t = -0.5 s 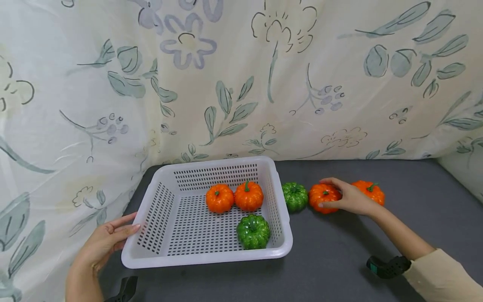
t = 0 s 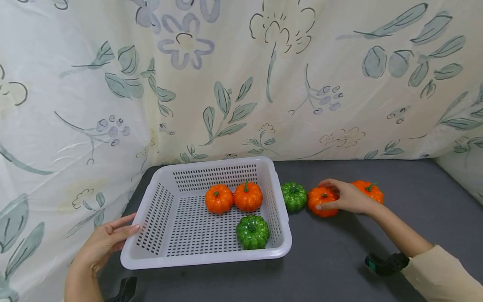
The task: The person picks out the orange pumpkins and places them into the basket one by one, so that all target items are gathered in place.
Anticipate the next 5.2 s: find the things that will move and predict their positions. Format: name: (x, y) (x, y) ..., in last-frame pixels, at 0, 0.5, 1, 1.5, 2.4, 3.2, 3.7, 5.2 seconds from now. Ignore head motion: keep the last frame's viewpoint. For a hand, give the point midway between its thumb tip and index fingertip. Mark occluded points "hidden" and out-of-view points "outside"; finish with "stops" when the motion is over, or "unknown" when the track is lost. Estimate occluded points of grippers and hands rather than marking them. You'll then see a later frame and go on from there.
small orange pumpkin: (323, 202) (331, 215) (332, 216) (332, 216) (294, 194) (220, 201) (191, 200) (191, 200)
right hand: (321, 197) (326, 209) (328, 210) (326, 209) (288, 187) (213, 196) (184, 198) (184, 194)

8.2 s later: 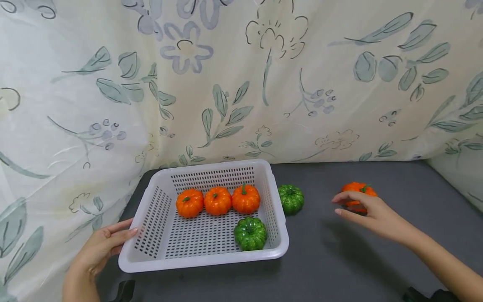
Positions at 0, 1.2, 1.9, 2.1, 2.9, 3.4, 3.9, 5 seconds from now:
large orange pumpkin: (358, 196) (358, 196) (358, 196) (358, 196) (357, 195) (355, 196) (352, 217) (347, 212)
right hand: (338, 208) (368, 185) (360, 189) (362, 189) (361, 190) (359, 191) (350, 209) (345, 205)

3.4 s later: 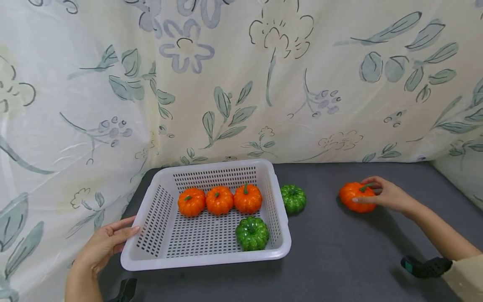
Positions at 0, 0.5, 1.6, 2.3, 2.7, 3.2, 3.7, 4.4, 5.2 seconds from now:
large orange pumpkin: (358, 197) (355, 219) (350, 214) (318, 202) (285, 197) (236, 204) (214, 219) (218, 230) (219, 231)
right hand: (362, 192) (353, 211) (348, 207) (315, 194) (281, 191) (233, 200) (209, 217) (212, 229) (212, 231)

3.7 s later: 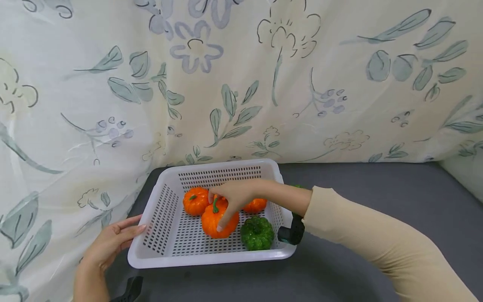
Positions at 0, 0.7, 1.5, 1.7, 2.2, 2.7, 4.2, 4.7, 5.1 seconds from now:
large orange pumpkin: (220, 219) (223, 231) stops
right hand: (215, 216) (217, 229) (218, 232) (217, 230) (224, 227) (246, 225) (314, 201) (314, 195) (309, 193)

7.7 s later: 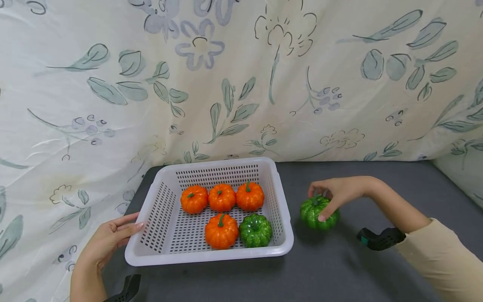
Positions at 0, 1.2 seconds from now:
green pumpkin: (319, 213) (290, 194)
right hand: (317, 208) (284, 189)

